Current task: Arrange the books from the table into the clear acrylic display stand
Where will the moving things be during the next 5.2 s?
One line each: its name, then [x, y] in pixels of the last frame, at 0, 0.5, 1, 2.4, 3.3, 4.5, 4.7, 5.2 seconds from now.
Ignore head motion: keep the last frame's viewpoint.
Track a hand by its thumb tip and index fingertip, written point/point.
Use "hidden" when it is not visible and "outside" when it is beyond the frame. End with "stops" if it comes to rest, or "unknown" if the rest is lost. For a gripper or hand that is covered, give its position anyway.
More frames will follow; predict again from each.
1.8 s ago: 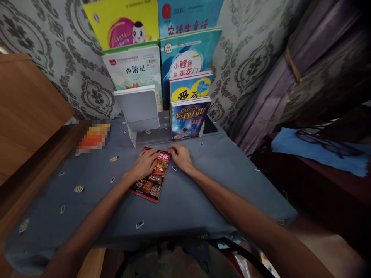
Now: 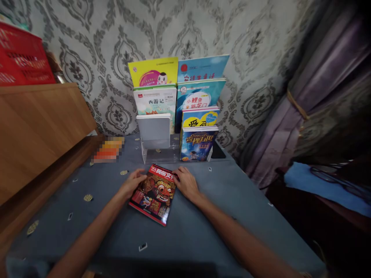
red book with mask cover: [154, 193] [159, 178] [158, 171] [154, 123] [157, 127] [157, 131] stops
left hand: [149, 177]/[147, 173] [147, 167]/[149, 163] [141, 169]/[146, 160] [139, 124]/[140, 114] [142, 125]/[145, 121] [141, 126]/[145, 111] stops
right hand: [174, 176]/[172, 175] [175, 159]/[173, 164] [174, 173]/[171, 178] [171, 125]/[165, 120] [169, 129]/[166, 126] [169, 141]/[166, 132] [169, 141]/[167, 133] [168, 136]/[167, 124]

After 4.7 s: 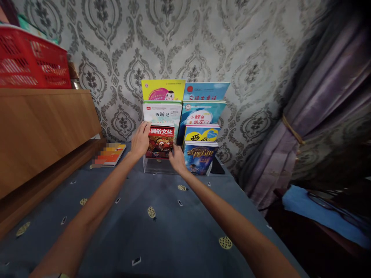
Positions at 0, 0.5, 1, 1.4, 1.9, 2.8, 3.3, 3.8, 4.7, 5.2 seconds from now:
left hand: [146, 134]/[152, 123] [147, 133]/[152, 123] [144, 131]/[144, 127] [142, 133]/[145, 130] [142, 133]/[142, 122] [145, 132]/[146, 122] [145, 132]/[146, 123] [149, 136]/[157, 124] [147, 137]/[156, 125] [139, 144]/[142, 131]
right hand: [171, 152]/[169, 143] [170, 146]/[170, 136] [169, 143]/[172, 128] [170, 140]/[172, 124] [170, 141]/[172, 126] [169, 137]/[173, 120] [170, 137]/[172, 120] [171, 136]/[170, 121] [169, 156]/[165, 145] [168, 160]/[163, 151]

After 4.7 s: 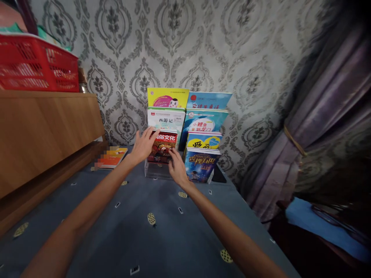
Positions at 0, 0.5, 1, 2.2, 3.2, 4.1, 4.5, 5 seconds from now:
orange and yellow book: [111, 158] [111, 158] [111, 157] [111, 158] [114, 161] [115, 171] [117, 176] [124, 194]
left hand: [150, 141]/[159, 130] [142, 148]/[146, 135] [118, 169]/[114, 163] [118, 166]/[118, 165] [116, 169]/[114, 172] [115, 170]/[110, 166] [116, 176]/[113, 171] [122, 192]/[123, 183]
right hand: [171, 162]/[167, 150] [170, 166]/[165, 156] [166, 195]/[160, 190] stops

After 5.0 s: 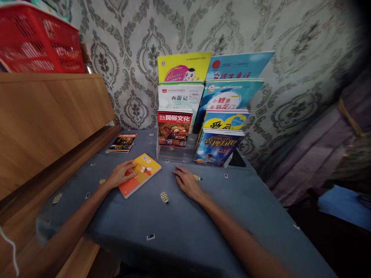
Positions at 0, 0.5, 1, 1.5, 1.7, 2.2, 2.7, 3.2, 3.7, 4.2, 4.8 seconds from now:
orange and yellow book: [138, 175] [150, 180] [152, 178] [152, 178] [153, 177] [153, 176] [153, 177] [153, 177] [153, 177] [153, 182] [153, 178]
left hand: [136, 173]/[137, 165] [146, 174]/[150, 170] [154, 173]/[156, 171] [169, 186]/[168, 177] [169, 186]/[168, 177] [169, 183]/[167, 180] [168, 181]/[166, 181] [167, 183]/[166, 180] [159, 179]/[160, 176] [141, 177]/[136, 178] [142, 173]/[140, 175]

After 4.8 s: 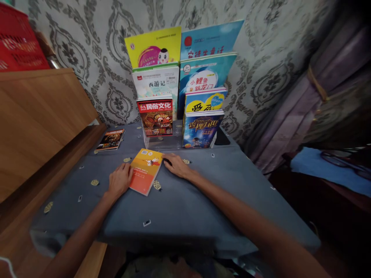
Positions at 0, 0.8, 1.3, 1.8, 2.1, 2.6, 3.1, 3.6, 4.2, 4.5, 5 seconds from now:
left hand: [132, 167]/[131, 170] [141, 193]/[146, 179] [140, 189]/[145, 179] [139, 186]/[146, 179] [139, 190]/[145, 180] [139, 191]/[145, 180] [130, 197]/[138, 183] [138, 186]/[144, 177] [156, 165]/[161, 159] [140, 164]/[143, 159] [132, 164]/[132, 162]
right hand: [165, 162]/[160, 159] [165, 164]/[159, 159] [160, 171]/[153, 168] [152, 180]/[146, 179] [148, 189]/[141, 189] [147, 199]/[142, 195] [147, 199]/[143, 195] [146, 200]/[143, 197] [145, 198]/[145, 196] [150, 183]/[149, 181] [156, 177]/[154, 174]

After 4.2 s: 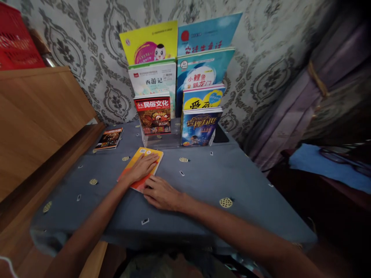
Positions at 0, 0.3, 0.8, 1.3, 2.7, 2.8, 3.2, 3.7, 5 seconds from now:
orange and yellow book: [142, 168] [144, 169] [143, 173] [148, 173] [153, 157] stops
left hand: [155, 163]/[159, 157] [139, 163]/[141, 158] [131, 163]/[130, 160] [140, 168]/[138, 167] [142, 161]/[140, 157] stops
right hand: [143, 197]/[143, 195] [149, 181]/[148, 179] [154, 176]/[152, 172] [156, 174]/[154, 163] [166, 161]/[166, 157] [166, 161]/[166, 157] [166, 161]/[166, 156] [167, 161]/[165, 153] [166, 161]/[165, 152]

